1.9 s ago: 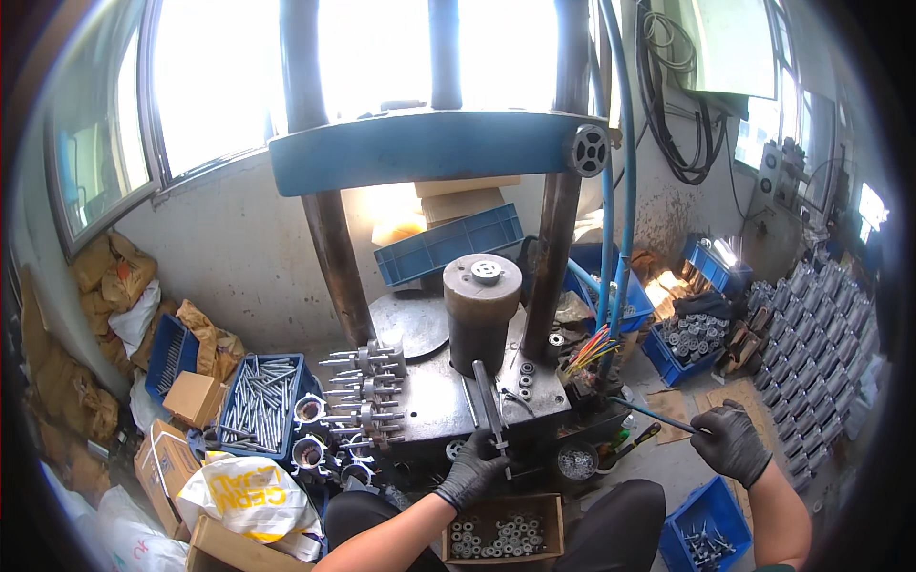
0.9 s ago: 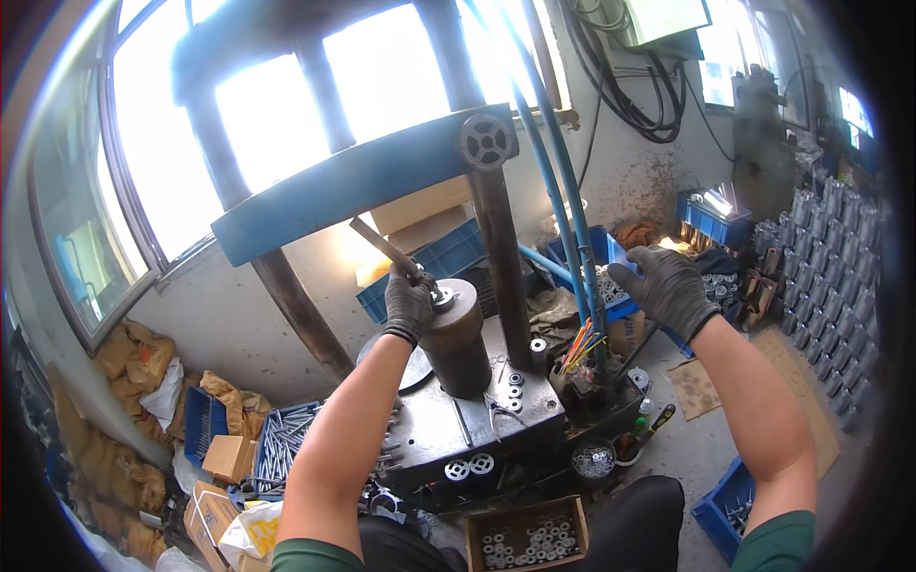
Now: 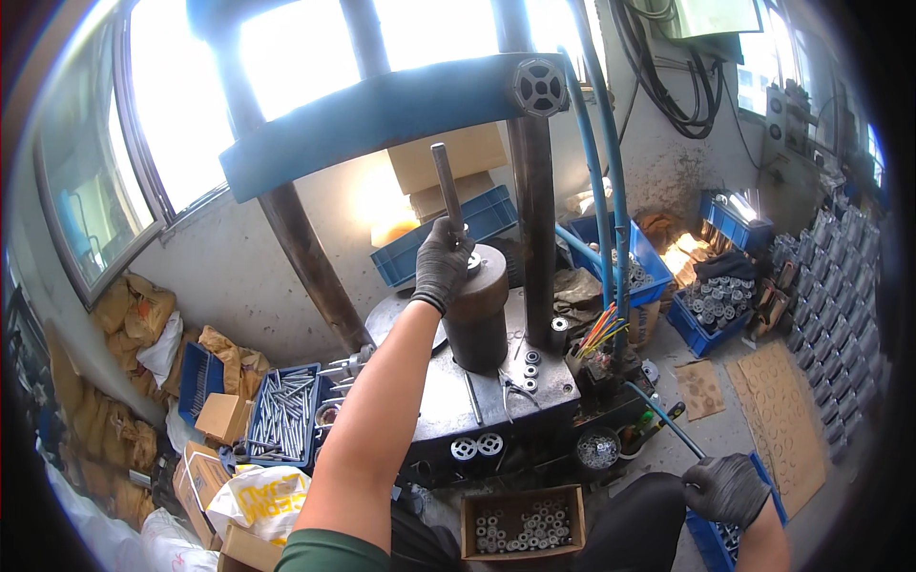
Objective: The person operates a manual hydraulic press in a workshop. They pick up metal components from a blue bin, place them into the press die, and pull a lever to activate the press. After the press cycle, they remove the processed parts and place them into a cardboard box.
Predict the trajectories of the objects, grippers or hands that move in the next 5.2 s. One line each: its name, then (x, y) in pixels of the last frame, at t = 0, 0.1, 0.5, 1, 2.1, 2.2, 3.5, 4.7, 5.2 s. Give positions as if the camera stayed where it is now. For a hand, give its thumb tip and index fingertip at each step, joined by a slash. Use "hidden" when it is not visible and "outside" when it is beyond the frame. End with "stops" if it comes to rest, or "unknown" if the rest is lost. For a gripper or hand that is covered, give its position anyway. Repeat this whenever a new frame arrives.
blue press lever with knob: (674, 428) (677, 434) (675, 435) (674, 433) (677, 434) (678, 436) (675, 422) (673, 408) (674, 326)
steel pressing sleeve: (447, 183) (451, 182) (456, 178) (458, 184) (463, 176) (462, 179) (465, 194) stops
steel shaft with bearing: (462, 239) (464, 237) (467, 237) (466, 236) (468, 234) (467, 236) (470, 245) (472, 247) (491, 321)
right hand: (690, 491)/(692, 484) (688, 496)/(694, 493) (685, 495)/(696, 494) (687, 490)/(699, 491) (695, 491)/(696, 483) (693, 497)/(694, 490) (700, 474)/(692, 467) (712, 430)/(704, 423) (669, 240)/(683, 241)

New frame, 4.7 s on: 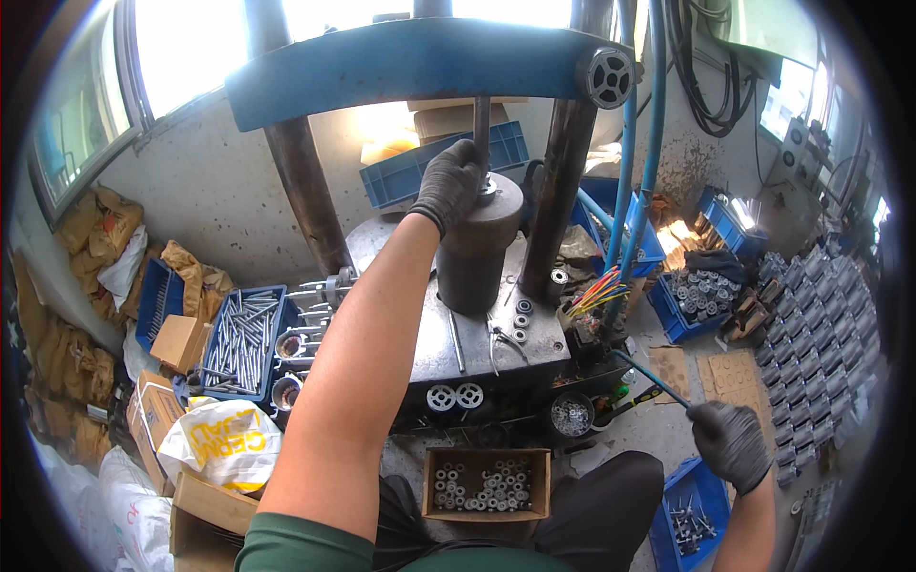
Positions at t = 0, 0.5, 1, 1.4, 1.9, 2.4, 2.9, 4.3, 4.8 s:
blue press lever with knob: (666, 389) (682, 306) (689, 321) (668, 389) (682, 389) stops
steel pressing sleeve: (481, 124) (475, 121) (546, 296) (490, 343) (490, 340) (473, 343) stops
steel shaft with bearing: (482, 176) (490, 258) (496, 344) (499, 405) (497, 405) (386, 375) (321, 313) (343, 310) (341, 310)
round spoked metal rotor: (485, 187) (483, 187) (497, 317) (503, 409) (505, 416) (419, 392) (330, 312) hidden hidden
left hand: (472, 171)/(487, 159) (484, 173)/(487, 159) (527, 292)/(533, 266) (504, 375)/(511, 384) (505, 389)/(512, 398) (396, 374)/(394, 361) (292, 318)/(295, 306) (323, 332)/(347, 323) (327, 330)/(335, 323)
right hand: (705, 420)/(699, 412) (700, 218)/(713, 224) (705, 241)/(714, 239) (707, 405)/(705, 395) (573, 380)/(573, 371) (532, 383)/(531, 374) (535, 342)/(534, 333) (533, 338)/(529, 323) (530, 339)/(528, 324)

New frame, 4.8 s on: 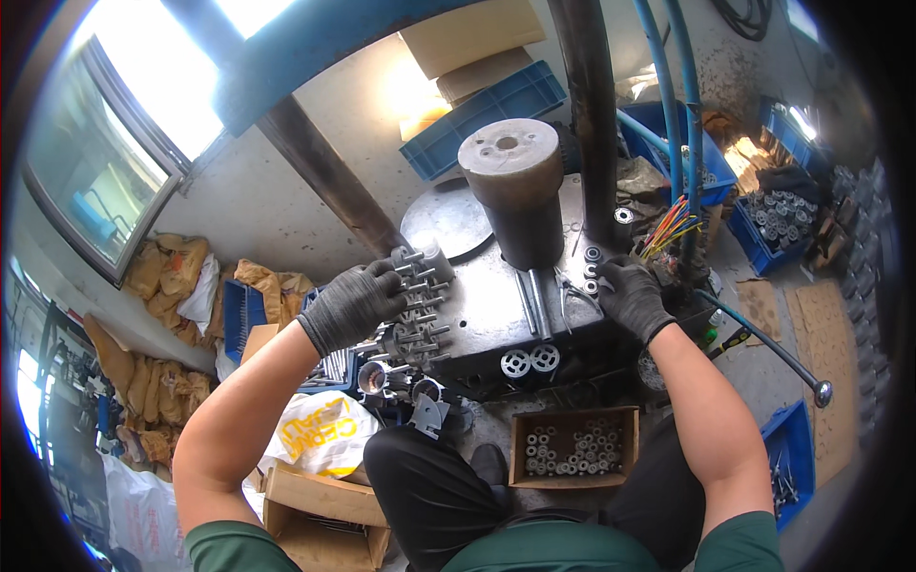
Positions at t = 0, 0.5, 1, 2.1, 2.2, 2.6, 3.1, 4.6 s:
steel shaft with bearing: (398, 292) (386, 295) (372, 299) stops
slim steel shaft: (525, 303) (525, 303) (525, 303) (582, 345) (582, 344) (585, 350) (579, 350) (526, 363)
small ring bearing: (591, 287) (595, 287) hidden (583, 314) (583, 315) (586, 324) (583, 325) hidden
left hand: (389, 313)/(395, 305) (400, 317)/(437, 294) (526, 349)/(528, 325) (593, 381)/(597, 360) (593, 381)/(597, 360) (593, 383)/(596, 357) (588, 377)/(594, 353) (539, 349)/(534, 349)
right hand: (604, 288)/(600, 273) (604, 289)/(596, 278) (613, 300)/(622, 297) (601, 314)/(593, 300) (603, 309)/(592, 301) (591, 312)/(582, 307) (596, 315)/(577, 312) (554, 379)/(550, 364)

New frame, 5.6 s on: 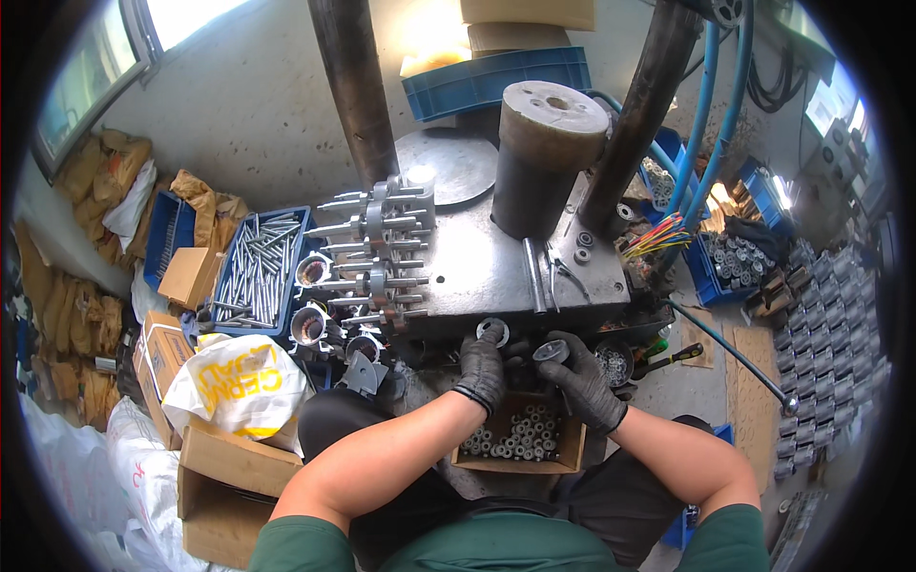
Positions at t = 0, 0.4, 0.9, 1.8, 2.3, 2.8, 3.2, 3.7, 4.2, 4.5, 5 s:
blue press lever with knob: (736, 350) (736, 350) (736, 350) (736, 350) (736, 350) (753, 356) (802, 323) (799, 288) (791, 309) (752, 356) (724, 382)
steel pressing sleeve: (534, 275) (534, 275) (534, 275) (531, 277) (537, 278) (533, 267) (496, 137) (463, 19) (519, 6) (535, 14) (547, 13)
slim steel shaft: hidden hidden (547, 343) (552, 333) (552, 333) (535, 337) (524, 223) (517, 71) (527, 68) (541, 75) (548, 72)
round spoked metal rotor: (551, 352) (564, 331) (617, 268) (564, 100) stops
small ring bearing: hidden hidden (549, 352) (549, 323) (550, 322) (534, 325) (522, 213) (511, 63) (528, 59) (542, 67) (550, 66)
left hand: (497, 325)/(499, 324) (566, 382)/(566, 354) (562, 373)/(562, 364) (563, 341)/(555, 321) (563, 342)/(548, 318) (546, 347)/(537, 314) (542, 228)/(529, 177) (524, 70)/(511, 52) (538, 74)/(532, 59) (547, 81)/(540, 64) (556, 80)/(544, 67)
right hand: (540, 367)/(546, 335) (554, 352)/(564, 313) (607, 283)/(623, 246) (564, 109)/(574, 97) (610, 153)/(612, 130) (750, 389)/(757, 377) (788, 266)/(799, 247) (763, 192)/(769, 187) (768, 259)/(775, 249) (734, 418)/(734, 394) (708, 450)/(714, 450)

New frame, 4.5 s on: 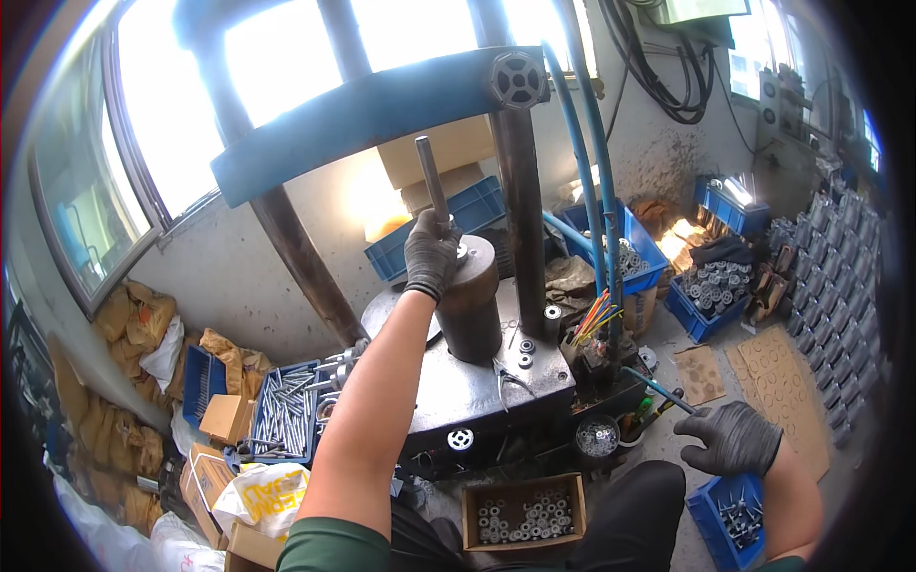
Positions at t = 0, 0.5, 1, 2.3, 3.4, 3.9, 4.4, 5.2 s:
blue press lever with knob: (668, 395) (668, 422) (666, 419) (652, 361) (670, 419) (670, 411) (670, 407) (663, 352)
steel pressing sleeve: (432, 177) (440, 173) (443, 178) (438, 183) (446, 191) stops
right hand: (690, 449)/(687, 427) (684, 483)/(694, 481) (683, 480)/(696, 481) (704, 314)/(696, 303) (690, 485)/(695, 480) (699, 466)/(689, 456) (699, 461)/(691, 454) (703, 288)/(701, 280)

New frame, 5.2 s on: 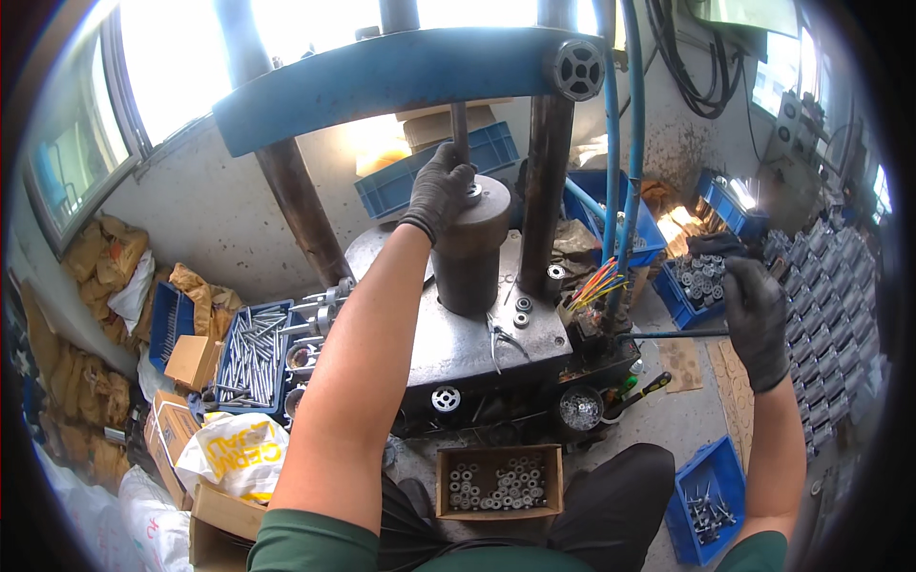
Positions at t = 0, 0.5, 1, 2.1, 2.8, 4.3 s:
blue press lever with knob: (681, 333) (681, 301) (684, 338) (690, 379) (690, 379) hidden
steel pressing sleeve: (458, 130) (477, 132) (458, 307) (486, 343) stops
slim steel shaft: (467, 176) (483, 272) (498, 384) (487, 428) (322, 270) (356, 250)
round spoked metal rotor: (471, 192) (489, 297) (504, 394) hidden (334, 268) (367, 247)
left hand: (462, 172)/(468, 158) (480, 179)/(480, 166) (484, 350)/(500, 354) (493, 433)/(494, 419) (303, 261)/(308, 265) (321, 528)/(319, 525)
right hand: (728, 277)/(728, 267) (700, 217)/(703, 219) (718, 288)/(720, 283) (542, 402)/(542, 391) (527, 388)/(526, 378) (568, 322)/(572, 304)

